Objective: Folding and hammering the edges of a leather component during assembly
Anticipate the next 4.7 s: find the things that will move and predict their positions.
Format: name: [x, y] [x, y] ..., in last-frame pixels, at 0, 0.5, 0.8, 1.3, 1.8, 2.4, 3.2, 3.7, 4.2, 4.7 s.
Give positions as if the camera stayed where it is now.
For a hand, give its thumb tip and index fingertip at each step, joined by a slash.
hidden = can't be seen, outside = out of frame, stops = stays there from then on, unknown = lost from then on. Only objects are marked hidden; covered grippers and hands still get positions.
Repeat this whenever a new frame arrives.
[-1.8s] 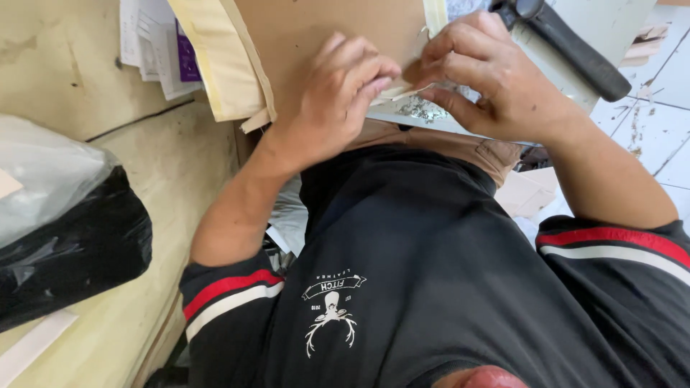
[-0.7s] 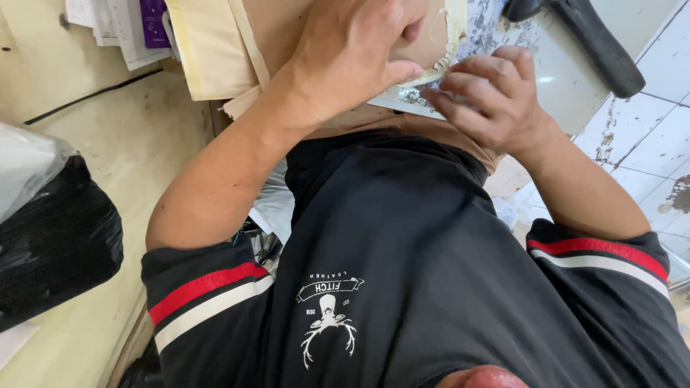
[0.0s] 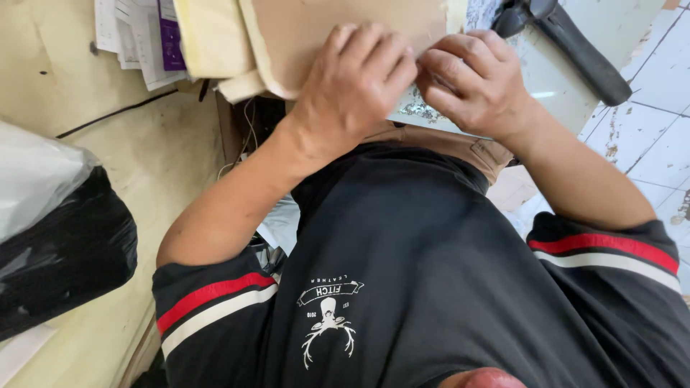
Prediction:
tan leather bag piece with cream edging: [302, 30] [279, 26] [281, 33] [278, 28] [285, 34] [282, 29] [278, 18] [281, 16] [281, 9] [280, 10]
left hand: [404, 54]/[402, 56] [410, 53]/[392, 40] [415, 56]/[391, 40] [416, 53]/[395, 34] [405, 45]/[395, 40] [402, 52]/[396, 40] [386, 61]/[393, 46] [397, 68]/[388, 51] [388, 61]/[390, 52] [395, 54]/[392, 45]
right hand: [417, 64]/[434, 81] [414, 66]/[422, 72] [413, 62]/[420, 67] [414, 64]/[427, 60] [415, 59]/[425, 60] [405, 58]/[428, 60] [419, 63]/[431, 48] [427, 59]/[425, 60] [432, 47]/[432, 55] [432, 51]/[437, 45]

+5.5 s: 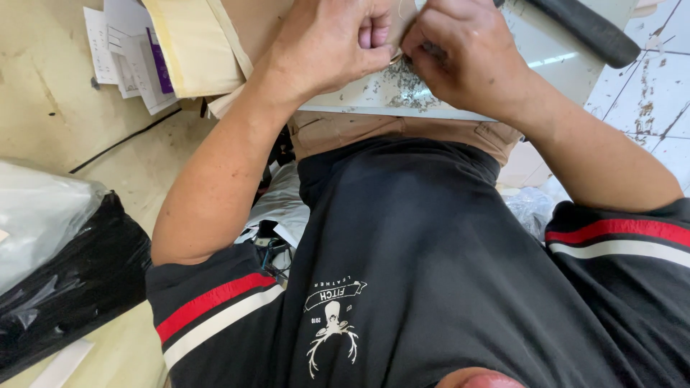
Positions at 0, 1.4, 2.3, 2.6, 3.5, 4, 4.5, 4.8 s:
tan leather bag piece with cream edging: [259, 26] [274, 53] [292, 20] [297, 30] [291, 26] [286, 20] [284, 19] [284, 14]
left hand: [376, 52]/[372, 46] [341, 87]/[353, 53] [350, 77]/[355, 67] [370, 89]/[380, 75] [411, 62]/[414, 58] [409, 72]/[404, 69] [402, 71]/[404, 65] [402, 72]/[405, 64]
right hand: [424, 46]/[410, 50] [387, 94]/[369, 71] [429, 53]/[409, 32] [413, 56]/[404, 47] [421, 51]/[422, 46] [430, 51]/[423, 41] [416, 53]/[417, 47] [431, 48]/[420, 45]

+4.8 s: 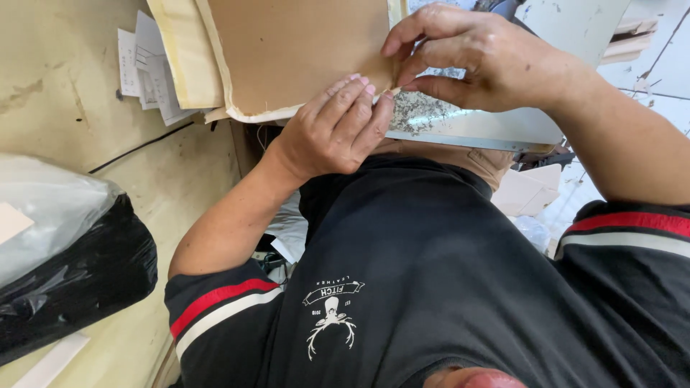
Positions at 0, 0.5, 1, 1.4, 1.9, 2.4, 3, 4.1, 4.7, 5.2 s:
tan leather bag piece with cream edging: [286, 52] [286, 45] [291, 45] [295, 44] [297, 46] [291, 47] [283, 51] [271, 62] [271, 59] [286, 49]
left hand: [385, 104]/[388, 97] [377, 101]/[384, 94] [381, 101]/[389, 89] [383, 111]/[389, 90] [382, 114]/[390, 89] [374, 107]/[386, 90] [364, 114]/[376, 97] [371, 116]/[363, 112] [365, 120]/[364, 111] [387, 101]/[391, 97]
right hand: [411, 85]/[402, 82] [399, 89]/[396, 81] [403, 100]/[410, 75] [399, 99]/[411, 83] [400, 97]/[405, 91] [397, 98]/[399, 87] [390, 102]/[381, 87] [407, 110]/[369, 103] [392, 104]/[385, 83] [410, 88]/[427, 79]

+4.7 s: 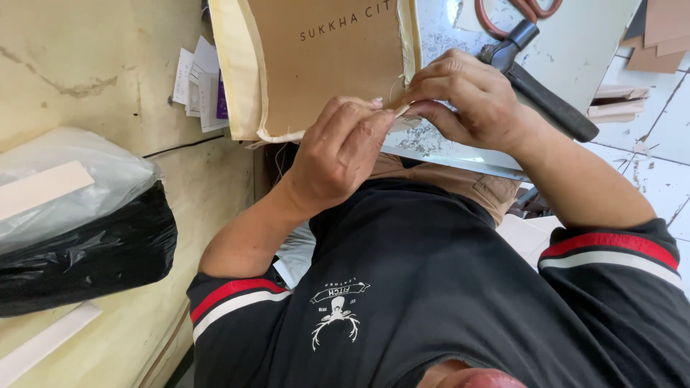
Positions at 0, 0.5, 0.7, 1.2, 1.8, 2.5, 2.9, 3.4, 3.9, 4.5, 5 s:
tan leather bag piece with cream edging: [318, 63] [332, 56] [334, 62] [333, 76] [323, 61] [322, 56] [317, 56] [333, 61] [347, 79] [347, 72] [382, 40]
left hand: [389, 121]/[389, 111] [409, 103]/[413, 100] [415, 116]/[419, 110] [415, 122]/[419, 115] [404, 98]/[406, 94] [394, 112]/[404, 87] [396, 119]/[396, 81] [396, 113]/[398, 98] [424, 155]/[432, 151] [445, 143]/[468, 115] [493, 93]/[487, 102]
right hand: [412, 108]/[408, 91] [428, 98]/[443, 92] [432, 106]/[440, 98] [428, 118]/[430, 115] [412, 103]/[432, 74] [404, 107]/[407, 98] [408, 101]/[406, 101] [435, 95]/[436, 92] [455, 160]/[460, 144] [452, 156]/[470, 148] [486, 132]/[499, 127]

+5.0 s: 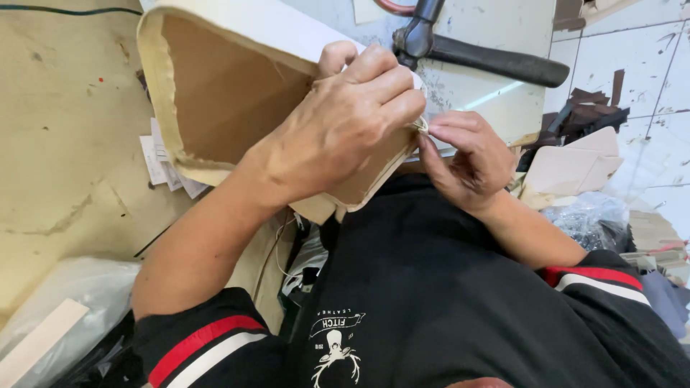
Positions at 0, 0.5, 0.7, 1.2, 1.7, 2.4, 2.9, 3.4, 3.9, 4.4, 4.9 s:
tan leather bag piece with cream edging: [270, 97] [247, 124] [250, 116] [257, 127] [251, 132] [247, 142] [251, 138] [260, 127] [268, 128] stops
left hand: [401, 106]/[400, 116] [391, 122]/[387, 133] [393, 130]/[383, 143] [398, 131]/[376, 138] [393, 131]/[375, 137] [394, 132]/[373, 141] [396, 136]/[383, 141] [398, 141]/[384, 146] [406, 147]/[389, 152] [411, 153]/[388, 155] [406, 151]/[392, 154]
right hand: [423, 135]/[432, 128] [408, 141]/[421, 123] [416, 152]/[420, 134] [422, 145]/[419, 125] [425, 143]/[416, 140] [410, 150]/[408, 150] [417, 130]/[433, 127] [420, 155]/[423, 149] [431, 151]/[428, 149] [428, 162]/[428, 155] [425, 161]/[422, 157]

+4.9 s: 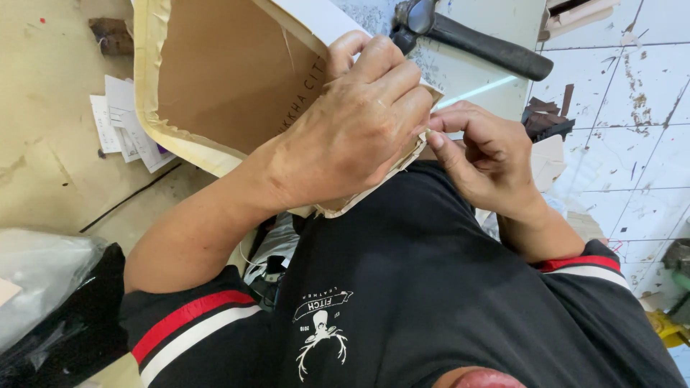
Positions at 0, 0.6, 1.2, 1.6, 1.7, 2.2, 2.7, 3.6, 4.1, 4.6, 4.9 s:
tan leather bag piece with cream edging: [267, 86] [272, 86] [265, 76] [259, 75] [259, 72] [247, 73] [214, 74] [179, 79] [167, 79] [178, 88] [188, 96]
black-handled hammer: [482, 45] [482, 45] [482, 45] [482, 45] [482, 45] [482, 45] [482, 45] [482, 45] [482, 45] [452, 53] [457, 103]
left hand: [422, 117]/[407, 120] [429, 115]/[406, 128] [416, 99]/[402, 102] [414, 91]/[402, 97] [412, 88]/[395, 98] [401, 80]/[384, 89] [375, 89]/[344, 90] [332, 62]/[311, 57] [339, 60]/[322, 52] [330, 42]/[302, 54] [318, 85]/[308, 58]
right hand: [432, 134]/[428, 131] [426, 138]/[428, 133] [418, 115]/[417, 122] [413, 114]/[414, 118] [411, 114]/[414, 117] [412, 116]/[409, 116] [382, 109]/[368, 109] [331, 83]/[339, 89] [362, 100]/[332, 75] [326, 59]/[326, 60] [330, 60]/[328, 62]

